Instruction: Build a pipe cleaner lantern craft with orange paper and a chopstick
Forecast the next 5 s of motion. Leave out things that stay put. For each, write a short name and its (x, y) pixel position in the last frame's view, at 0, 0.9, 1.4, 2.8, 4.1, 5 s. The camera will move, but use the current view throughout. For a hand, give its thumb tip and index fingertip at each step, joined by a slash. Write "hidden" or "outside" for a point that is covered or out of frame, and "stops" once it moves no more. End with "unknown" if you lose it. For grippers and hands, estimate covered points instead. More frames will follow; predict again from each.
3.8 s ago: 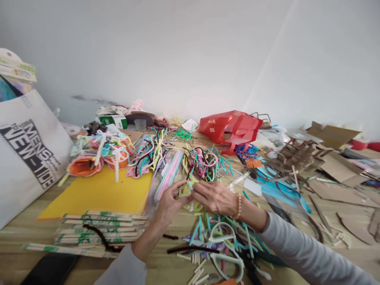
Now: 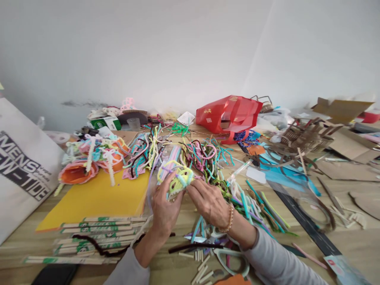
left hand: (181, 189)/(176, 174) (181, 191)/(175, 177) (181, 191)/(174, 176) (182, 190)/(174, 176) (176, 183)/(178, 173) (172, 179)/(174, 164)
right hand: (190, 194)/(185, 193) (187, 190)/(191, 195) (187, 187)/(191, 194) (190, 191)/(189, 195) (188, 192)/(187, 186) (179, 199)/(185, 203)

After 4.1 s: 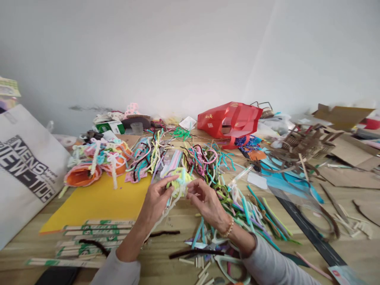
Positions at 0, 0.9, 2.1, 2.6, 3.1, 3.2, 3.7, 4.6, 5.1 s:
yellow-green pipe cleaner lantern frame with white handle: (179, 183) (184, 180) (187, 189) (187, 191) (187, 190) (188, 190) (189, 197) (194, 225) (190, 198)
left hand: (178, 186)/(179, 177) (174, 183)/(176, 168) (179, 195)/(175, 182) (172, 192)/(170, 182) (174, 195)/(185, 180) (175, 194)/(187, 178) (178, 186)/(180, 188) (182, 209)/(183, 201) (171, 195)/(171, 202)
right hand: (190, 196)/(189, 190) (181, 203)/(186, 208) (186, 211)/(195, 218) (187, 207)/(197, 215) (191, 197)/(193, 216) (191, 196)/(193, 216) (209, 178)/(200, 194) (201, 182)/(197, 197) (202, 183)/(201, 196)

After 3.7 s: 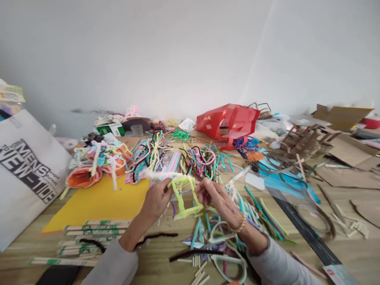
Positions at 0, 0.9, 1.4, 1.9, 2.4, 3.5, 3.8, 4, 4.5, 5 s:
yellow-green pipe cleaner lantern frame with white handle: (186, 197) (191, 225) (187, 199) (186, 204) stops
left hand: (176, 187)/(177, 189) (179, 209)/(181, 202) (168, 196)/(169, 203) (165, 194)/(165, 201) (169, 199)/(175, 192) (170, 206)/(178, 193) stops
right hand: (205, 178)/(196, 194) (198, 183)/(194, 197) (199, 183)/(198, 197) (198, 183)/(197, 197) (197, 186)/(196, 199) stops

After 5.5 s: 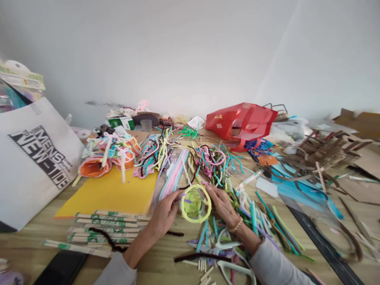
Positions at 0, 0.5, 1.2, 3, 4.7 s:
yellow-green pipe cleaner lantern frame with white handle: (195, 204) (195, 204) (195, 205) (195, 216) (195, 216)
orange paper strip: hidden hidden hidden outside (161, 189)
left hand: (178, 204)/(185, 192) (178, 204)/(186, 191) (178, 200)/(184, 192) outside (166, 174)/(170, 167)
right hand: (207, 187)/(204, 199) (207, 186)/(205, 200) (207, 188)/(202, 199) (210, 187)/(207, 198) (219, 180)/(210, 186)

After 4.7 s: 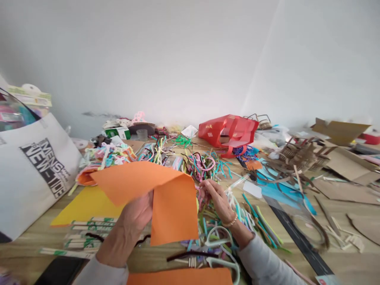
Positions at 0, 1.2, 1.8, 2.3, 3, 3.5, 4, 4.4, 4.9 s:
orange paper strip: (156, 190) (175, 181) (172, 198) (173, 196) (175, 194) (174, 193) (176, 176) (178, 171) (185, 172)
left hand: (160, 177)/(164, 171) (139, 162)/(142, 160) (150, 174)/(149, 179) (151, 178)/(147, 181) (152, 177)/(149, 179) (150, 176)/(148, 177) (136, 168)/(143, 163) (139, 168)/(148, 164) (149, 179)/(143, 167)
right hand: (206, 181)/(199, 188) (210, 184)/(212, 194) (210, 188)/(210, 197) (210, 182)/(209, 192) (212, 181)/(206, 179) (211, 182)/(205, 179) (222, 173)/(216, 172) (226, 173)/(217, 169) (223, 179)/(216, 176)

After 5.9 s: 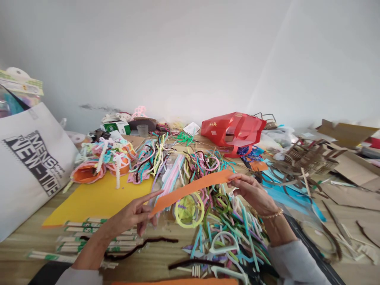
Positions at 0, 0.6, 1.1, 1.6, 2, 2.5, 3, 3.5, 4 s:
orange paper strip: (191, 188) (191, 186) (191, 187) (189, 184) (187, 182) (183, 176) (181, 177) (171, 178) (170, 175)
left hand: (155, 213)/(163, 192) (159, 202)/(163, 191) (159, 204)/(159, 200) (159, 199)/(157, 200) (155, 194)/(152, 197) (153, 192)/(146, 195) (148, 191)/(142, 187) (133, 185)/(128, 181) (127, 180)/(131, 177)
right hand: (234, 182)/(230, 180) (233, 182)/(230, 180) (232, 184)/(229, 181) (232, 184)/(232, 182) (228, 184)/(229, 185) (222, 184)/(225, 187) (220, 188)/(218, 187) (214, 197)/(209, 202) (207, 199)/(200, 205)

